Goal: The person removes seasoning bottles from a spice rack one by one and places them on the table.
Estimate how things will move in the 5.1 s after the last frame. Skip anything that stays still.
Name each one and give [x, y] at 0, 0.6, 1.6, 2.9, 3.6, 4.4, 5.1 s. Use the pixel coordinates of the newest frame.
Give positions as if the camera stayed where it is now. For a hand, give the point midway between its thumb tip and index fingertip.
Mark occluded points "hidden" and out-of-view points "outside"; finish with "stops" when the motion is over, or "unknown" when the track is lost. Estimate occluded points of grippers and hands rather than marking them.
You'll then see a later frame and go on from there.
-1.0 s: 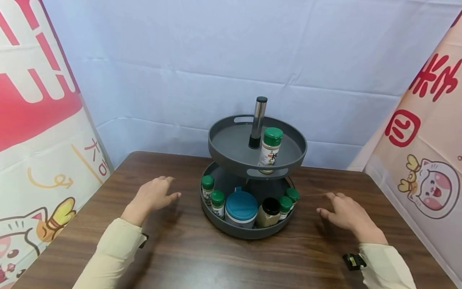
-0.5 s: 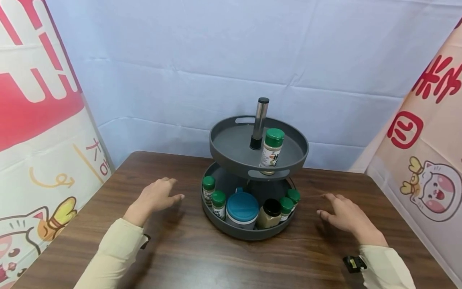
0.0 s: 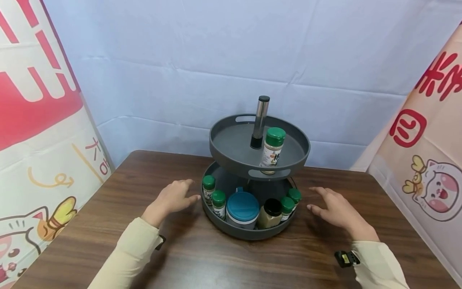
green-capped spice bottle: [293, 198] [293, 198] [294, 199] [292, 199] [299, 192] [315, 192] [319, 202]
right hand: [314, 196] [305, 197] [295, 198] [295, 199] [304, 185] [319, 185] [324, 197]

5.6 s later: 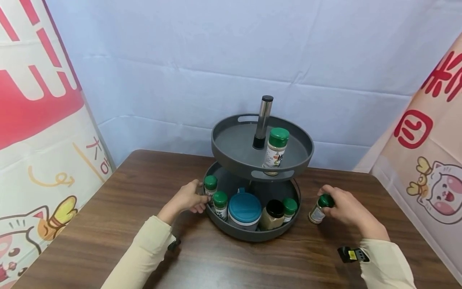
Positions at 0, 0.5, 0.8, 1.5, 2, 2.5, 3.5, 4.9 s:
green-capped spice bottle: [320, 210] [319, 208] [317, 207] [317, 208] [316, 207] [316, 196] stops
right hand: [325, 202] [326, 203] [325, 203] [325, 204] [321, 201] [304, 200] [289, 206] [287, 209]

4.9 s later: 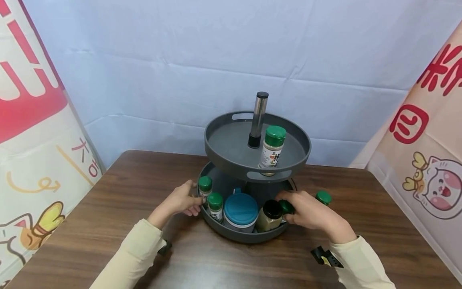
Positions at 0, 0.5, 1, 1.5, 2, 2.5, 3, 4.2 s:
green-capped bottle of yellowish spice: [285, 210] [285, 210] [294, 201] [297, 200] [313, 203] [324, 215] [337, 218] [342, 215]
right hand: [285, 209] [285, 209] [297, 195] [299, 194] [315, 196] [327, 208] [340, 211] [344, 210]

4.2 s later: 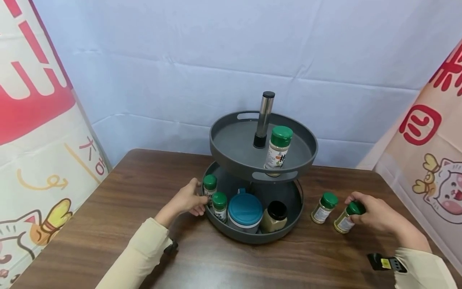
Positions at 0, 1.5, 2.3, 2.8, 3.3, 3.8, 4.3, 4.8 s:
black-lidded glass spice jar: [274, 217] [274, 217] [274, 217] [274, 217] [273, 217] [273, 217] [274, 217] [283, 208]
right hand: [351, 212] [342, 206] [299, 211] [280, 211] [274, 215] [274, 216] [276, 215] [286, 203]

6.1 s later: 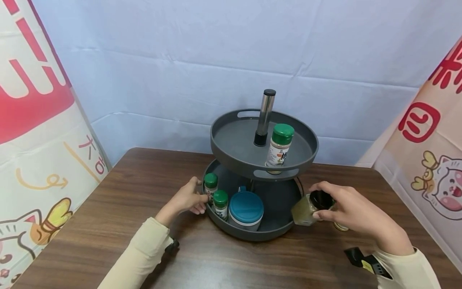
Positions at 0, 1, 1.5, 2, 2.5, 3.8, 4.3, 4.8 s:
black-lidded glass spice jar: [311, 208] [332, 223] [338, 227] [338, 229] stops
right hand: [314, 204] [334, 219] [341, 222] [340, 223] [342, 215] [316, 210] [297, 212] [277, 212]

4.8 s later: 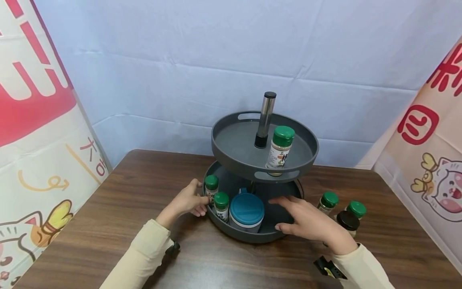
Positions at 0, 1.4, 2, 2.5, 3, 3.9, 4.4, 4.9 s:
round seasoning pot with blue lid: hidden [243, 214] [243, 213] [245, 214] [253, 211] [274, 210] [297, 207] [319, 200]
right hand: [277, 214] [238, 212] [239, 211] [240, 214] [247, 206] [269, 204] [294, 202] [315, 194]

